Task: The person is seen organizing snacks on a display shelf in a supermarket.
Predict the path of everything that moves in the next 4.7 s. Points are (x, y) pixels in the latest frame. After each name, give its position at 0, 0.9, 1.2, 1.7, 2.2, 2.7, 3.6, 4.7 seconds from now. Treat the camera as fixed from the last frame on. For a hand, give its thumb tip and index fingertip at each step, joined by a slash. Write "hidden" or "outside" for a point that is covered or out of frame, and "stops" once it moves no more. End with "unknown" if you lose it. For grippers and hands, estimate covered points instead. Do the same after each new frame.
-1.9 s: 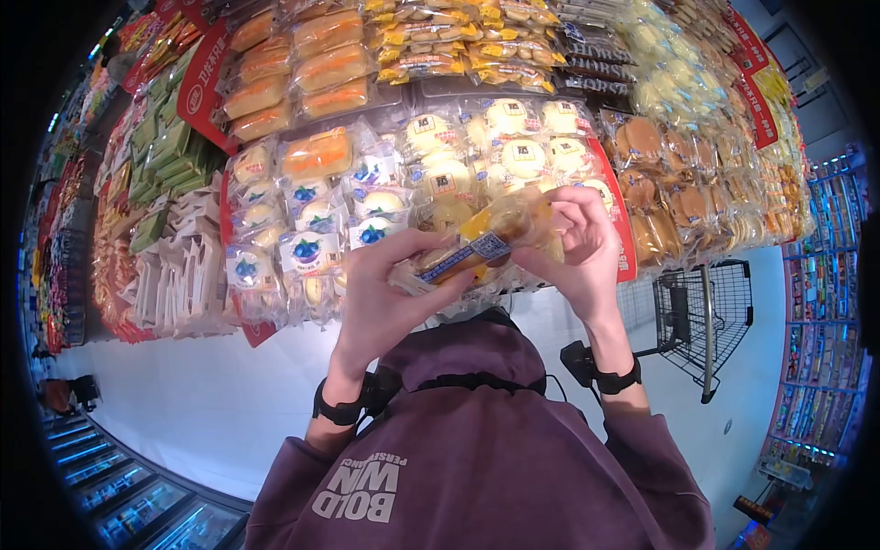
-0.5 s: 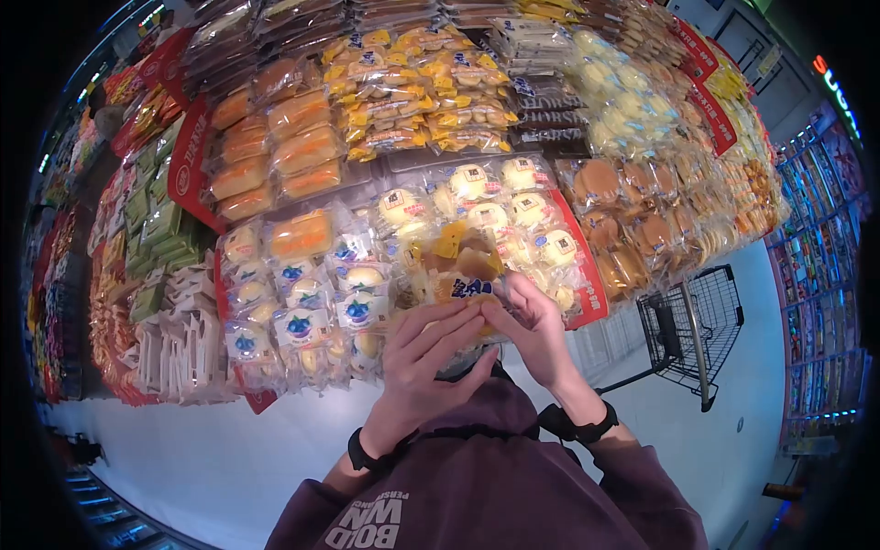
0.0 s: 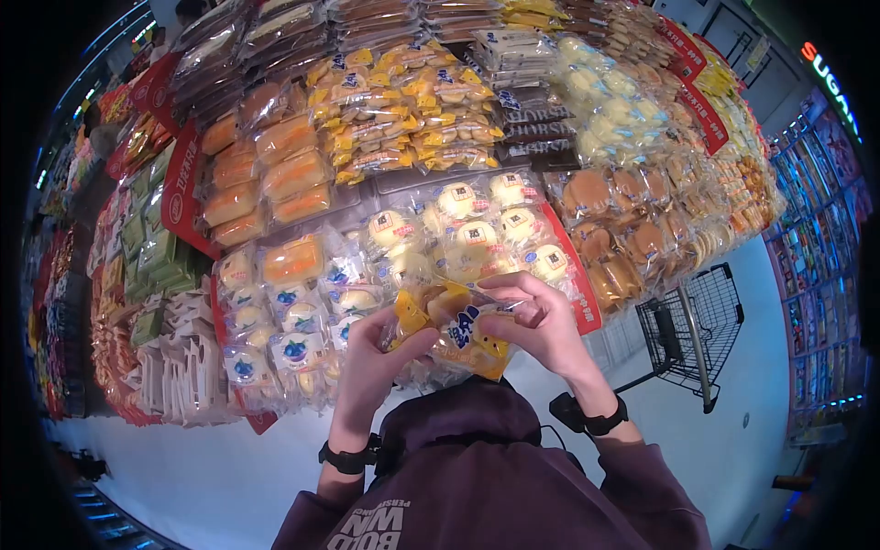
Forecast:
yellow-wrapped pastry packet: (454, 324) (439, 304) (448, 126) (429, 81) hidden hidden hidden hidden
brown round pancake packet: (271, 104) (271, 104) (271, 104) (271, 104) (271, 104) (264, 116) (248, 327) (266, 346)
left hand: (433, 334)/(429, 310) (444, 310)/(430, 291) (392, 293)/(391, 264) (374, 301)/(382, 279) (408, 312)/(424, 300) (353, 356)/(366, 343) (249, 348)/(252, 323) (258, 372)/(248, 342)
right hand: (484, 322)/(482, 287) (467, 332)/(433, 266) (482, 140)/(440, 95) (434, 90)/(417, 69) (315, 104)/(290, 79) (265, 118)/(252, 104) (284, 348)/(236, 329) (266, 371)/(274, 317)

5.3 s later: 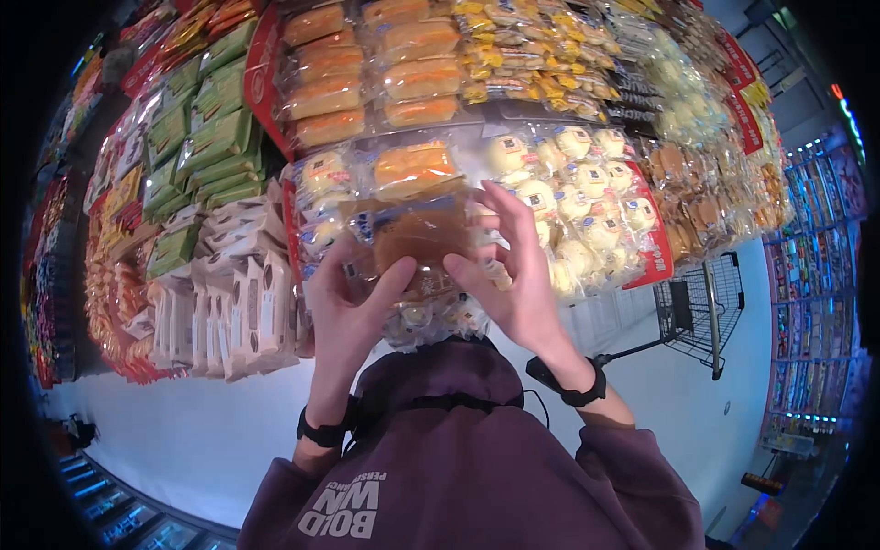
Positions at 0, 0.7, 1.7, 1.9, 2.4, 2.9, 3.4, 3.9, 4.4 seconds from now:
brown round pancake packet: (424, 238) (533, 232) (724, 228) (733, 235) (736, 240) (728, 262) (735, 249) (734, 254) (712, 220)
left hand: (403, 262)/(387, 235) (480, 237)/(470, 218) (696, 253)/(696, 245) (708, 250)/(704, 245) (707, 252)/(698, 232) (694, 271)/(698, 243) (697, 246)/(691, 242) (701, 250)/(693, 252) (679, 225)/(665, 197)
right hand: (444, 265)/(485, 188) (520, 296)/(538, 231) (698, 254)/(689, 239) (701, 261)/(710, 236) (729, 268)/(741, 243) (708, 275)/(715, 244) (713, 273)/(731, 247) (707, 277)/(720, 250) (695, 240)/(698, 218)

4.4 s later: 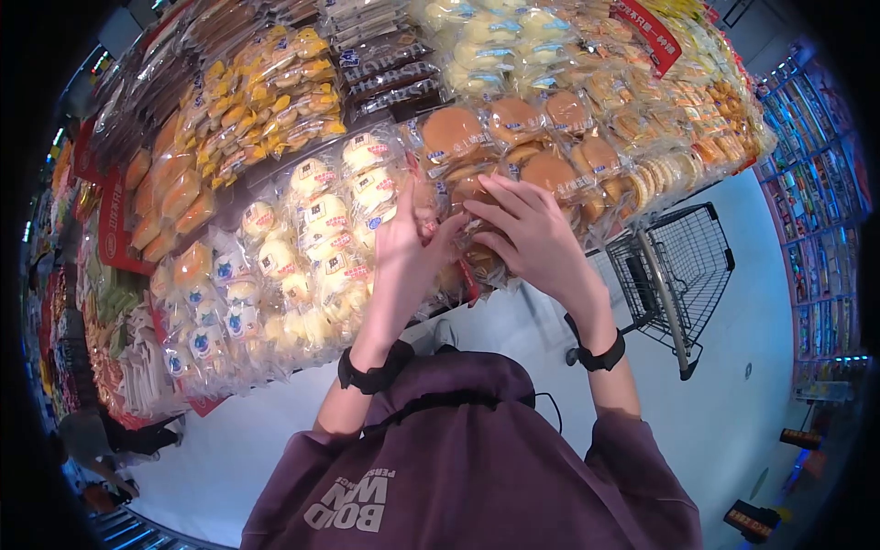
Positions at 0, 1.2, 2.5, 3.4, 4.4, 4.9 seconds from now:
brown round pancake packet: (474, 203) (467, 193) (384, 216) stops
orange-topped oblong cake packet: (193, 263) (193, 263) (178, 274) (176, 349) (193, 343) (183, 336)
left hand: (456, 223)/(425, 191) (465, 242)/(426, 178) (164, 345)/(151, 324) (166, 366)/(150, 345) (167, 349)/(179, 326) (167, 367)/(163, 325)
right hand: (482, 239)/(475, 204) (499, 172)/(496, 122) (178, 287)/(154, 261) (177, 366)/(161, 351) (196, 349)/(170, 338) (172, 360)/(176, 324)

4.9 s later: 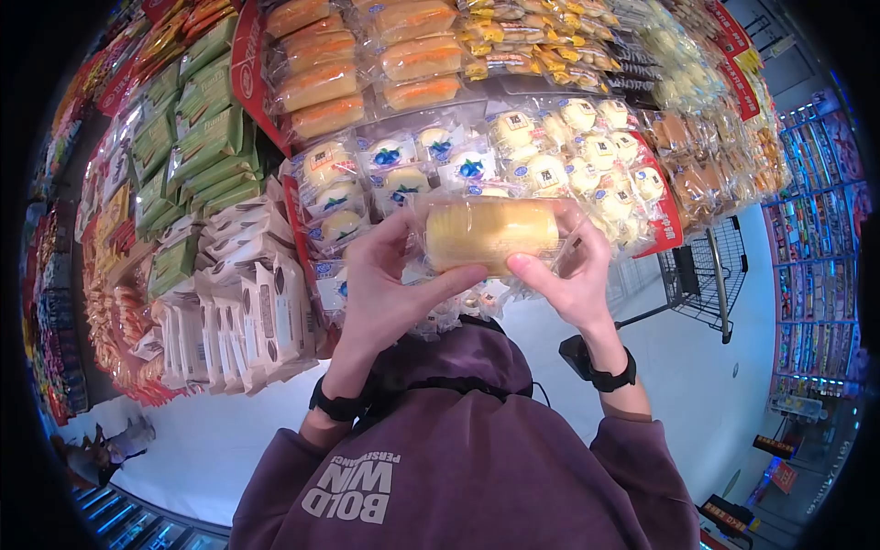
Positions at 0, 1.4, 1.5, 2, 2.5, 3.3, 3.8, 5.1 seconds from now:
orange-topped oblong cake packet: (491, 232) (491, 247) (494, 260) (466, 253) (507, 233) (413, 142) (299, 38) (309, 47)
left hand: (483, 276)/(458, 208) (490, 306)/(483, 259) (480, 289)/(471, 246) (418, 249)/(432, 217) (463, 276)/(431, 190) (349, 224)/(345, 188) (370, 239)/(350, 190) (383, 255)/(368, 205)
right hand: (506, 263)/(523, 209) (486, 275)/(521, 206) (497, 293)/(514, 241) (538, 282)/(554, 218) (526, 251)/(554, 188) (424, 171)/(395, 102) (290, 54)/(281, 17) (324, 24)/outside

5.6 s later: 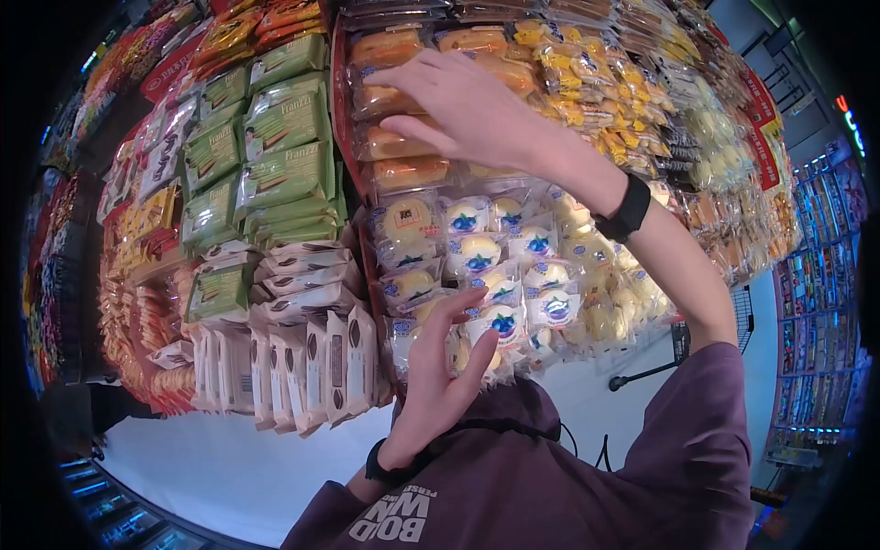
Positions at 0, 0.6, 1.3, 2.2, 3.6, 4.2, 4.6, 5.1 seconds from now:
round white steamed cake packet: (407, 220) (405, 223) (536, 320) (599, 327) (678, 318) (670, 326) (641, 333) (617, 287)
left hand: (493, 336)/(481, 294) (469, 340)/(474, 312) (545, 344)/(538, 323) (610, 333)/(600, 310) (688, 334)/(685, 295) (677, 342)/(678, 315) (630, 344)/(659, 328) (616, 318)/(623, 287)
right hand: (390, 136)/(377, 87) (430, 246)/(416, 218) (565, 345)/(574, 300) (604, 356)/(618, 304) (684, 338)/(688, 306) (682, 342)/(688, 312) (656, 356)/(650, 312) (629, 309)/(629, 282)

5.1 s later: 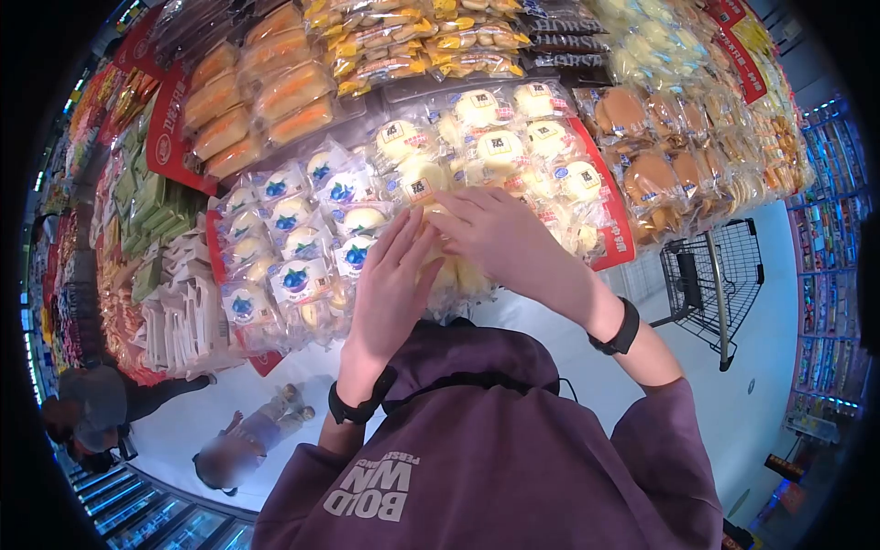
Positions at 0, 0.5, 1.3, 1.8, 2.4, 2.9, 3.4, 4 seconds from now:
left hand: (436, 264)/(432, 223) (461, 244)/(447, 196) (498, 245)/(523, 202) (497, 247)/(522, 207) (499, 248)/(520, 209) (512, 263)/(523, 211) (449, 273)/(447, 226) (359, 286)/(370, 265)
right hand: (454, 250)/(438, 215) (521, 237)/(511, 193) (538, 173)/(528, 143) (541, 155)/(536, 132) (606, 173)/(614, 135) (528, 175)/(542, 129) (499, 183)/(503, 130) (340, 38)/outside

